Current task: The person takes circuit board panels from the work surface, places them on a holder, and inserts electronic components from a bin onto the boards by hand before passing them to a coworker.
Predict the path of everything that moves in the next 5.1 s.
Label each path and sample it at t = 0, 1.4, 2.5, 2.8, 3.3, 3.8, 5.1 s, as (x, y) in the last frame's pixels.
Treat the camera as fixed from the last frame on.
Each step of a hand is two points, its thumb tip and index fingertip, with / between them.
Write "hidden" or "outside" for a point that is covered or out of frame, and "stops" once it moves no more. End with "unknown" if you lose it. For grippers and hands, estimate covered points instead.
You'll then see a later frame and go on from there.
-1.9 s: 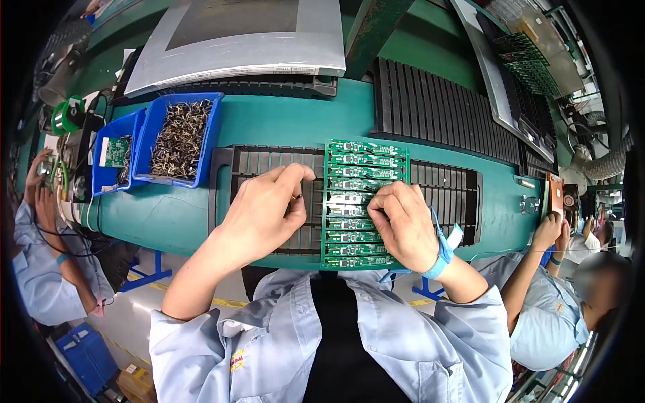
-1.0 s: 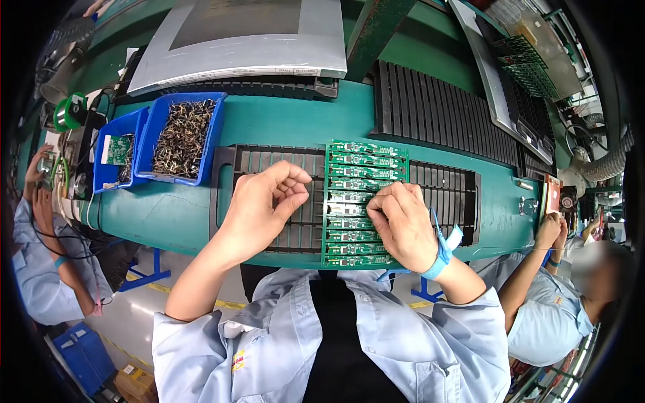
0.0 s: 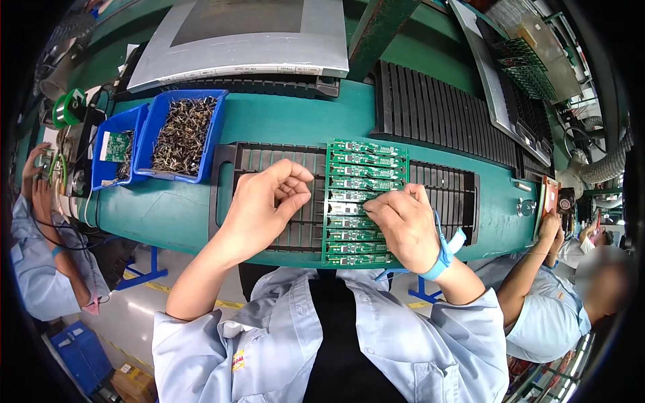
small black electronic component with wire leads: hidden hidden hidden hidden hidden (187, 121) (354, 216)
left hand: (300, 200)/(307, 184) (351, 232)/(361, 229) (194, 145)/(194, 135) (192, 145)/(191, 141) (186, 135)/(187, 132) (185, 127)/(188, 126) (354, 226)/(363, 230)
right hand: (374, 214)/(373, 212) (362, 225)/(351, 221) (377, 226)/(378, 222) (374, 224)/(376, 223) (378, 224)/(376, 222) (373, 229)/(370, 222) (365, 218)/(360, 206)

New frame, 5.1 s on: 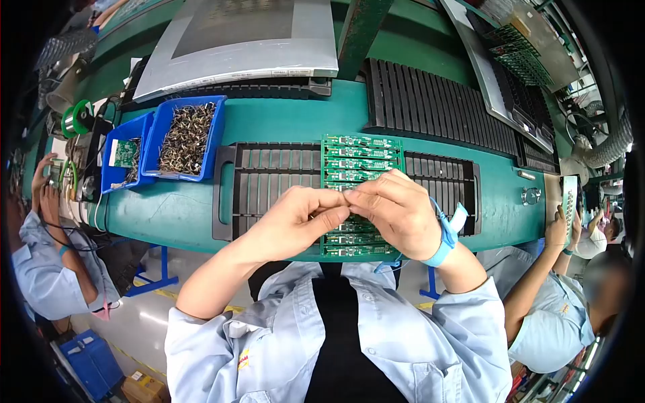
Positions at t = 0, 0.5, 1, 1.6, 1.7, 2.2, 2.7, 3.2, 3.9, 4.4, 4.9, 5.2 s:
small black electronic component with wire leads: (347, 204) (370, 216) (361, 222) (361, 224) (363, 225) (363, 225) (360, 222) hidden hidden hidden hidden hidden
small black electronic component with wire leads: hidden hidden hidden (292, 184) (293, 185) (294, 186) (313, 200) (353, 221) (362, 236) stops
left hand: (347, 213)/(357, 218) (287, 180)/(301, 167) (268, 174)/(287, 170) (280, 182)/(292, 177) (281, 181)/(292, 176) (282, 184)/(286, 192) (304, 198)/(309, 202) (323, 211)/(333, 202) (273, 191)/(282, 175) (276, 196)/(280, 174) (281, 201)/(274, 173) (284, 201)/(277, 172)
right hand: (358, 206)/(351, 194) (377, 224)/(376, 219) (367, 224)/(368, 221) (369, 232)/(369, 230) (370, 231)/(371, 228) (368, 229)/(370, 225) (367, 235)/(363, 227) (361, 233)/(362, 224) (368, 239)/(369, 235) (368, 243)/(367, 240) (368, 246)/(365, 237) (365, 253)/(360, 241)

